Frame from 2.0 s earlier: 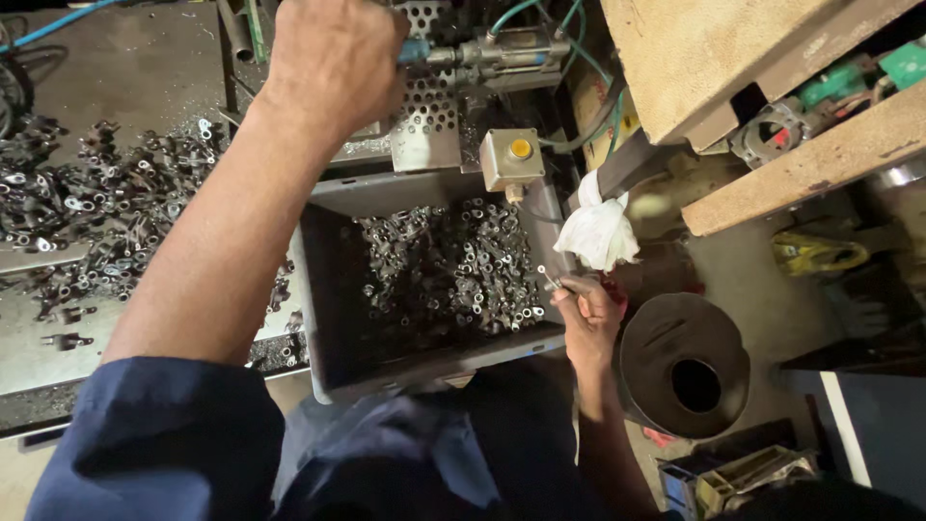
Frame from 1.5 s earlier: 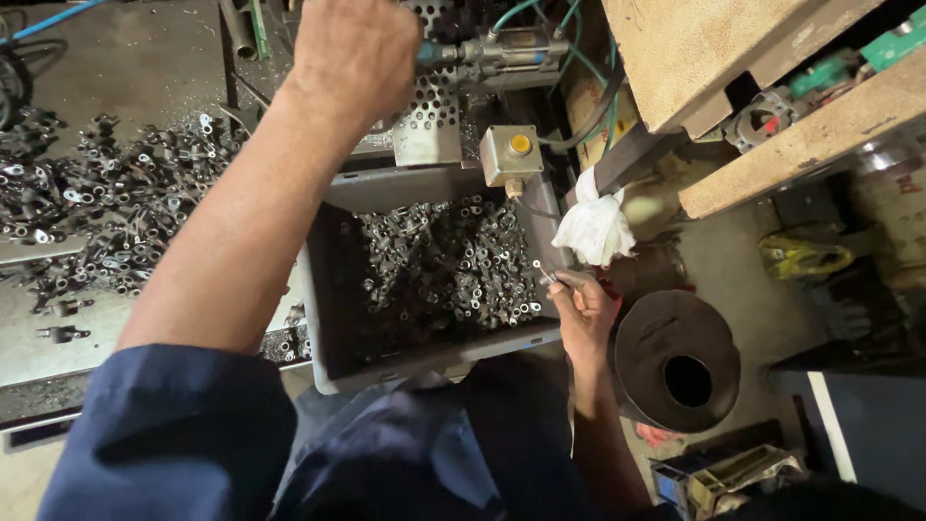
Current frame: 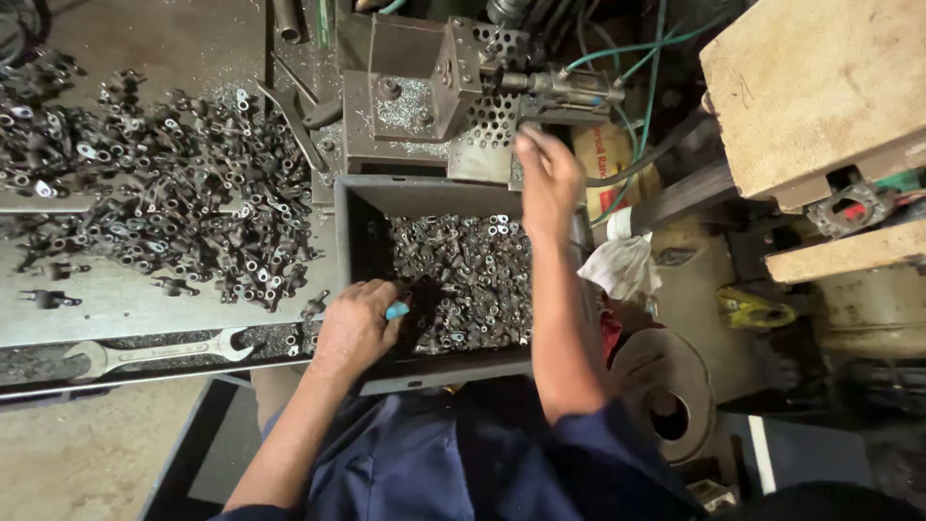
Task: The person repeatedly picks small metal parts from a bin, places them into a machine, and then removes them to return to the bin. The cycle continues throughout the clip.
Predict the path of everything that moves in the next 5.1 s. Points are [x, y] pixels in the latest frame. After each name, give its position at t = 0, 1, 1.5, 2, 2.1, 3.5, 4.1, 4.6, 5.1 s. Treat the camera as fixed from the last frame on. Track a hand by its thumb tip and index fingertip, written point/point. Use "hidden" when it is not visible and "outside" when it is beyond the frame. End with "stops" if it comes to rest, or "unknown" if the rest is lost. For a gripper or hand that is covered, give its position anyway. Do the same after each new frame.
blue-handled file tool: [402, 298] [265, 311] [272, 307] [383, 313] [386, 316] [408, 300] [410, 309] [412, 188] [462, 62]
small metal rocker part: hidden hidden [276, 311] [387, 359] [404, 358] [515, 321] [585, 276] [587, 294] [584, 287]
left hand: [397, 312]/[389, 301] [264, 318]/[256, 300] [288, 306]/[277, 296] [404, 340]/[400, 332] [403, 346]/[400, 332] [395, 353]/[407, 311] [403, 335]/[411, 293] [411, 201]/[415, 174] [471, 90]/[457, 102]
right hand: [523, 141]/[527, 126] [571, 301]/[586, 277] [571, 298]/[578, 281] [422, 339]/[412, 314] [435, 340]/[430, 318] [516, 326]/[522, 307] [587, 280]/[594, 272] [577, 297]/[583, 287] [568, 295]/[570, 284]

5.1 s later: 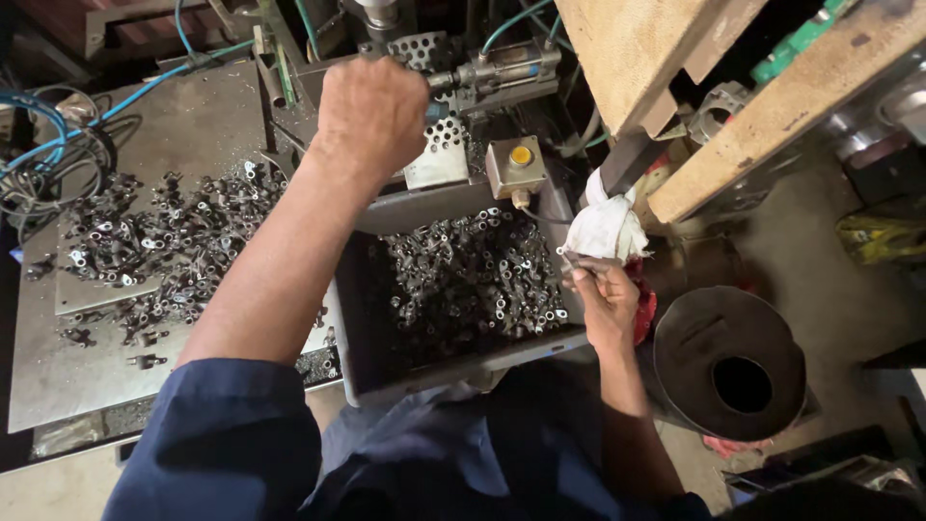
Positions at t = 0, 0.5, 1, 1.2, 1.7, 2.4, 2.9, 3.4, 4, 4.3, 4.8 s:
blue-handled file tool: [376, 82] [351, 129] [394, 291] [397, 293] [399, 290] [394, 286] [283, 298] [292, 306] [281, 304] [280, 310] [308, 324]
small metal rocker part: [582, 262] [577, 260] [429, 135] [426, 115] [431, 110] [410, 86] stops
left hand: [393, 105]/[387, 120] [370, 136]/[361, 138] [392, 300]/[386, 289] [395, 303]/[389, 287] [396, 301]/[394, 285] [394, 297]/[394, 277] [301, 322]/[288, 298] [308, 327]/[303, 317] [291, 333]/[295, 320] [290, 339]/[297, 327] [339, 312]/[341, 307]
right hand: [579, 272]/[579, 261] [577, 257]/[578, 250] [434, 122]/[432, 117] [435, 94]/[435, 95] [442, 105]/[445, 102] [479, 164]/[492, 129] [524, 198]/[544, 158] [563, 281]/[576, 256] [563, 284]/[572, 263] [563, 284]/[571, 263] [449, 311]/[450, 284]

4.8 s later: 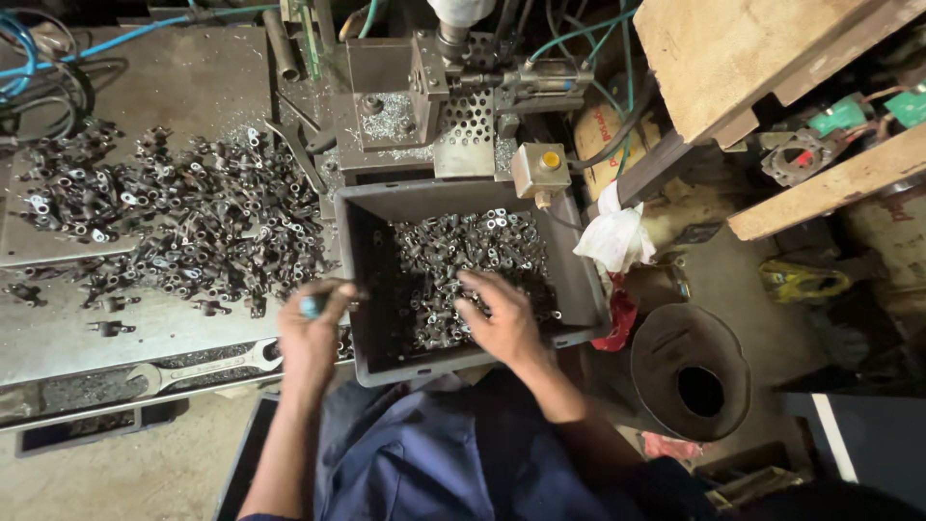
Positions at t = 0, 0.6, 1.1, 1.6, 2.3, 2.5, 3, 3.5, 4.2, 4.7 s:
blue-handled file tool: [311, 301] [379, 301] [382, 302] [381, 303] [422, 278] [400, 233] [458, 92] [406, 105] [455, 91] [369, 217]
small metal rocker part: [354, 297] [425, 307] [517, 287] [516, 289] [523, 285] [539, 282] [541, 281] [541, 279] [523, 290] [528, 269]
left hand: [345, 292]/[346, 287] [412, 300]/[413, 299] [394, 333]/[385, 327] [389, 336]/[386, 326] [418, 308]/[417, 282] [414, 229]/[403, 219] [426, 86]/[418, 98] [419, 115]/[412, 106] [423, 101]/[419, 98] [396, 223]/[392, 209]
right hand: [460, 300]/[464, 273] [424, 323]/[430, 294] [500, 303]/[510, 281] [504, 306]/[504, 282] [509, 290]/[517, 271] [533, 285]/[540, 271] [536, 288]/[538, 279] [539, 284]/[539, 275] [525, 299]/[526, 286] [525, 274]/[526, 264]

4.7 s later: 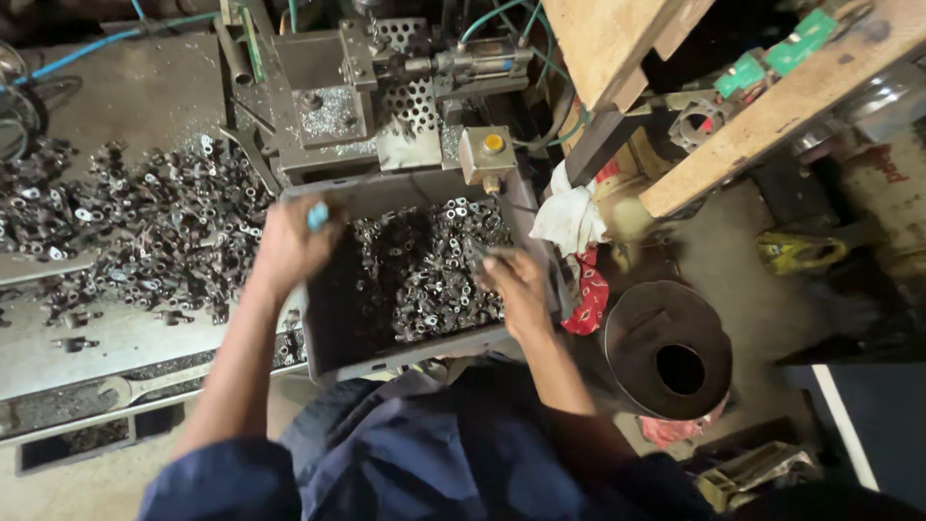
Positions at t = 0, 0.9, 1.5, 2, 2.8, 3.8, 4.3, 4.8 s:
blue-handled file tool: [317, 214] [364, 288] [364, 288] [299, 305] [229, 284] [400, 253] [414, 261] [364, 269]
small metal rocker part: [489, 256] [401, 82] [401, 77] [401, 74] stops
small metal rocker part: hidden hidden hidden hidden hidden [407, 271] [412, 278] [501, 270]
left hand: [345, 219]/[340, 205] [360, 321]/[361, 286] [361, 320]/[360, 288] [310, 303]/[303, 285] [255, 303]/[246, 284] [391, 307]/[390, 273] [396, 327]/[403, 279] [362, 303]/[357, 267]
right hand: [488, 262]/[490, 251] [410, 65]/[414, 67] [409, 61]/[413, 65] [456, 143]/[462, 122] [504, 262]/[522, 234] [417, 285]/[409, 260] [420, 284]/[414, 275] [516, 265]/[512, 260]

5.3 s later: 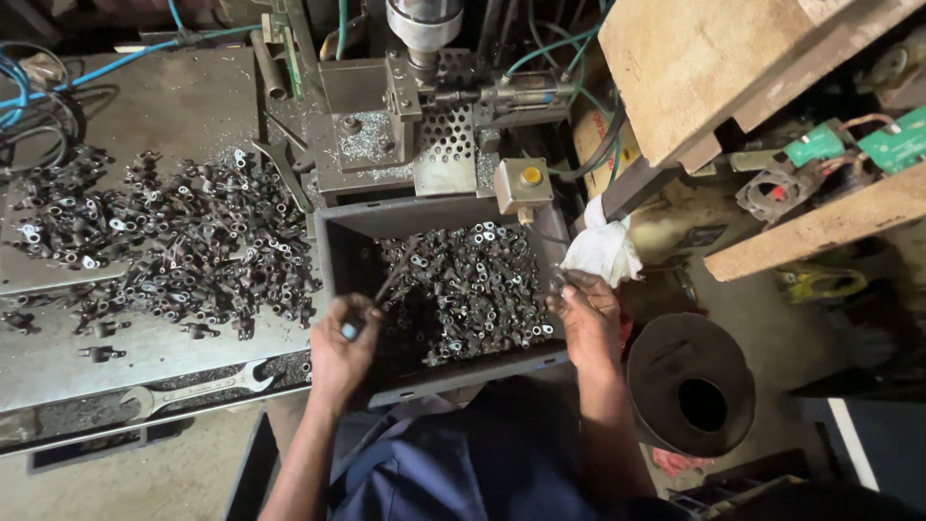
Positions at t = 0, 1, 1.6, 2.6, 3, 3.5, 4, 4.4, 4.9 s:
blue-handled file tool: [376, 297] [419, 111] [364, 288] [292, 315] [235, 301] [227, 312] [356, 279] [422, 278] [381, 267]
small metal rocker part: [569, 281] [572, 295] [500, 231] [434, 96] stops
small metal rocker part: hidden hidden hidden hidden hidden hidden [393, 305] [449, 299] [592, 277]
left hand: [371, 313]/[367, 307] [392, 111]/[387, 114] [377, 287]/[382, 270] [299, 323]/[296, 284] [253, 317]/[251, 315] [240, 333]/[241, 321] [369, 333]/[360, 300] [415, 340]/[416, 295] [382, 308]/[383, 281]
right hand: [569, 288]/[570, 274] [556, 305]/[559, 294] [511, 241]/[505, 226] [497, 180]/[510, 152] [515, 203]/[533, 168] [522, 327]/[532, 302] [412, 313]/[403, 294] [466, 291]/[458, 278] [579, 280]/[598, 268]

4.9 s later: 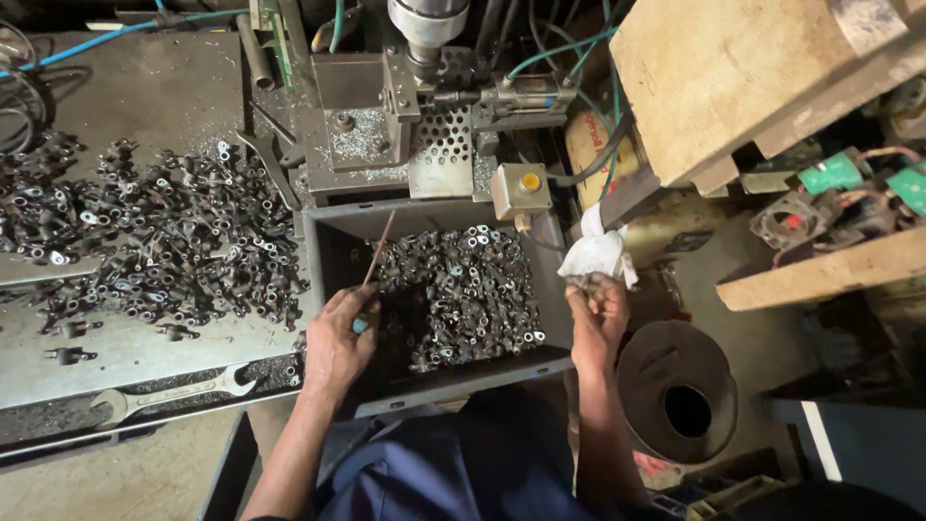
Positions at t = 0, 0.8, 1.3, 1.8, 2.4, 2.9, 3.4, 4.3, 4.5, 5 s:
blue-handled file tool: [372, 271] [365, 268] [332, 220] [419, 120] [347, 291] [369, 317] [371, 315] [369, 315] [349, 274] [250, 359]
small metal rocker part: [584, 284] [589, 284] [583, 298] [560, 307] [514, 260] [441, 117] [434, 111] [440, 94] stops
left hand: [372, 313]/[374, 285] [362, 305]/[354, 274] [349, 213]/[354, 194] [393, 118]/[382, 112] [365, 288]/[368, 269] [369, 327]/[373, 294] [369, 325]/[373, 294] [370, 328]/[372, 290] [350, 305]/[344, 285] [266, 375]/[259, 362]
right hand: [571, 286]/[591, 275] [581, 289]/[591, 278] [582, 309]/[583, 299] [551, 314]/[556, 303] [531, 271]/[525, 257] [445, 97]/[449, 97] [439, 94]/[440, 93] [460, 153]/[465, 127] [529, 186]/[538, 165] [443, 254]/[436, 233]

